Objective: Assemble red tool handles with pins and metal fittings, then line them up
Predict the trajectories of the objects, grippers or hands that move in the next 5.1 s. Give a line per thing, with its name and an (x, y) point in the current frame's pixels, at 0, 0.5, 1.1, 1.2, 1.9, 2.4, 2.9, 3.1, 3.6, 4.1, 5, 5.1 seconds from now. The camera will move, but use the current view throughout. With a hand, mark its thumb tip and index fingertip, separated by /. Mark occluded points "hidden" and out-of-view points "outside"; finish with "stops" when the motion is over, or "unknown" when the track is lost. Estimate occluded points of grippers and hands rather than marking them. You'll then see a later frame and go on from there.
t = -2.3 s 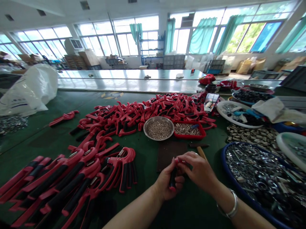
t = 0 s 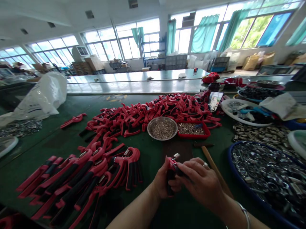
red and black tool handle: (172, 173) (171, 170) (176, 165) (176, 165) (178, 168) (177, 167) (177, 166) (180, 157) (177, 152) stops
silver metal fitting: (176, 156) (173, 153) (171, 153) (172, 155) (176, 157) (174, 158) (180, 157) (185, 155) stops
wooden-handled hammer: (212, 165) (212, 165) (212, 165) (212, 165) (212, 165) (212, 165) (212, 165) (212, 165) (212, 165) (215, 158) (218, 167) (219, 167)
left hand: (168, 157)/(178, 171) (169, 155)/(174, 169) (179, 159)/(180, 165) (178, 157)/(181, 165) (176, 154)/(181, 166) (176, 155)/(180, 167) (187, 181)/(177, 174) (186, 171)/(177, 157) (182, 132)/(180, 131) (184, 127)/(182, 126) (181, 148)/(178, 146) (182, 149)/(178, 147)
right hand: (183, 175)/(178, 166) (178, 181)/(171, 173) (185, 157)/(188, 178) (185, 159)/(188, 174) (185, 166)/(186, 173) (183, 167)/(186, 174) (185, 166)/(180, 158) (186, 156)/(183, 153) (216, 168)/(217, 166) (213, 171)/(214, 165) (216, 175)/(216, 166) (218, 176)/(216, 167)

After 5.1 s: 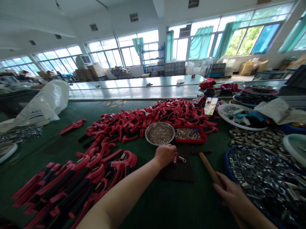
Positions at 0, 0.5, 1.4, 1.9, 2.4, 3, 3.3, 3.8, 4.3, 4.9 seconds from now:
red and black tool handle: (175, 158) (173, 156) (173, 156) (181, 170) (178, 171) (171, 169) (169, 176) (167, 183) (169, 190) (171, 199)
red hooked tool handle: hidden hidden hidden hidden hidden (163, 163) (160, 158) (162, 172) (164, 175) (170, 181)
silver metal fitting: (182, 159) (181, 157) (179, 152) (190, 156) (186, 157) (180, 154) (178, 161) (171, 167) (171, 176) (173, 184)
wooden-handled hammer: (211, 172) (192, 164) (214, 175) (212, 178) stops
left hand: (178, 154)/(174, 153) (176, 168)/(170, 152) (181, 167)/(171, 153) (152, 156)/(148, 152) unknown
right hand: (214, 182)/(213, 172) (203, 177)/(195, 160) (214, 184)/(215, 173) (183, 156)/(184, 157) (178, 158)/(181, 162) (174, 156)/(177, 160) (172, 163)/(175, 166) (168, 169)/(167, 171) (166, 180)/(165, 172) (169, 186)/(167, 188)

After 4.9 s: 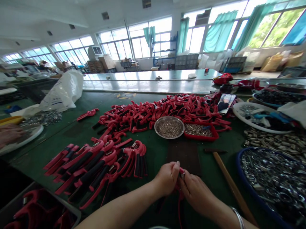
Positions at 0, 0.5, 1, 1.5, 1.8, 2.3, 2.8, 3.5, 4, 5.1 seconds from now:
red and black tool handle: (181, 188) (185, 161) (183, 159) (182, 159) (182, 158) (182, 158) (183, 160) (183, 160) (182, 161) (183, 150)
red hooked tool handle: (179, 172) (185, 148) (186, 149) (186, 150) (186, 150) (186, 150) (186, 150) (186, 150) (182, 150) (184, 161)
silver metal fitting: (183, 175) (186, 164) (189, 155) (189, 156) (189, 156) (189, 156) (189, 156) (189, 157) (189, 158) (190, 153)
left hand: (180, 161)/(180, 173) (195, 173)/(179, 145) (189, 173)/(183, 146) (188, 174)/(184, 146) (192, 153)/(187, 139) (191, 141)/(190, 142) (182, 151)/(180, 151) (184, 155)/(182, 154) (188, 173)/(183, 152) (190, 156)/(179, 155)
right hand: (179, 176)/(176, 178) (186, 150)/(183, 153) (180, 127)/(179, 126) (194, 127)/(192, 127) (195, 129)/(195, 130) (192, 142)/(189, 138) (198, 151)/(195, 150) (195, 153)/(194, 155) (198, 162)/(191, 154) (194, 154)/(193, 155)

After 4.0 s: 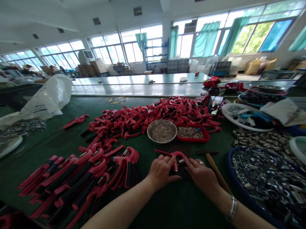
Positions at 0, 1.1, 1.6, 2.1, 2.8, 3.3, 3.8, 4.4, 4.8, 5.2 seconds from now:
red and black tool handle: (175, 165) (175, 154) (173, 153) (173, 153) (174, 153) (174, 152) (174, 153) (171, 155) stops
red hooked tool handle: (175, 154) (177, 166) stops
silver metal fitting: (181, 162) (182, 157) stops
small blue-handled tool: (198, 130) (198, 130) (200, 128) (197, 127) (192, 147) (189, 149) (196, 145) (198, 123) (196, 127) (196, 127)
left hand: (181, 178)/(176, 156) (182, 160)/(172, 159) (175, 154)/(171, 145) (175, 154)/(172, 145) (174, 153)/(171, 145) (174, 153)/(171, 145) (174, 153)/(172, 145) (163, 138)/(162, 135) (163, 138)/(163, 136) (163, 135)/(164, 135)
right hand: (191, 165)/(183, 157) (186, 157)/(185, 158) (196, 131)/(198, 132) (194, 125)/(197, 126) (186, 151)/(188, 148) (185, 151)/(187, 148) (191, 144)/(195, 144) (186, 127)/(190, 130) (164, 133)/(166, 132) (168, 131)/(167, 132)

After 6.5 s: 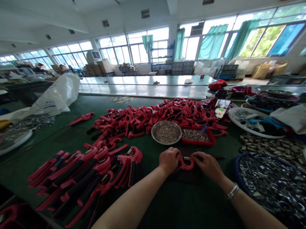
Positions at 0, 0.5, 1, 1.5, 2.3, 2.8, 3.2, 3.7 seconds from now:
left hand: (180, 155)/(179, 154) (179, 154)/(179, 154) (179, 154)/(179, 154) (180, 154)/(179, 154) (185, 155)/(184, 157) (175, 153)/(176, 150) (172, 155)/(173, 153) (171, 155)/(173, 153)
right hand: (193, 156)/(190, 157) (192, 156)/(190, 158) (192, 156)/(190, 157) (195, 158)/(190, 161) (186, 159)/(183, 155) (187, 161)/(183, 159) (184, 160)/(182, 161) (184, 160)/(183, 162)

